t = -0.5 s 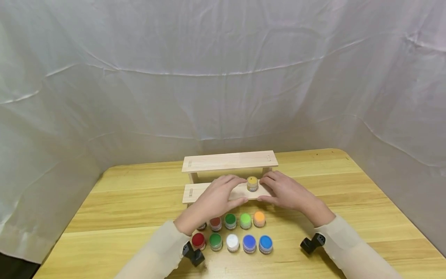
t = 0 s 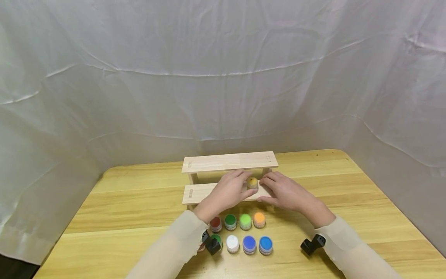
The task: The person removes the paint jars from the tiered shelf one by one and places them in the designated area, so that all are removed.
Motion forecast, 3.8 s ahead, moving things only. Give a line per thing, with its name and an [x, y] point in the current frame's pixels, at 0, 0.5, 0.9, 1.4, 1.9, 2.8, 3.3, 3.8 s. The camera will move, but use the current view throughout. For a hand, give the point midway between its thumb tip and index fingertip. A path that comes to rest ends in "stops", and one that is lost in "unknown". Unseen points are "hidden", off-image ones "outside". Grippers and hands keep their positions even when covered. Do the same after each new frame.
yellow paint jar: [252, 184] [252, 184] [249, 189] [232, 194] [211, 202] [182, 230] [184, 241] hidden
left hand: [256, 182] [256, 182] [253, 188] [238, 194] [217, 201] [188, 228] [189, 242] unknown

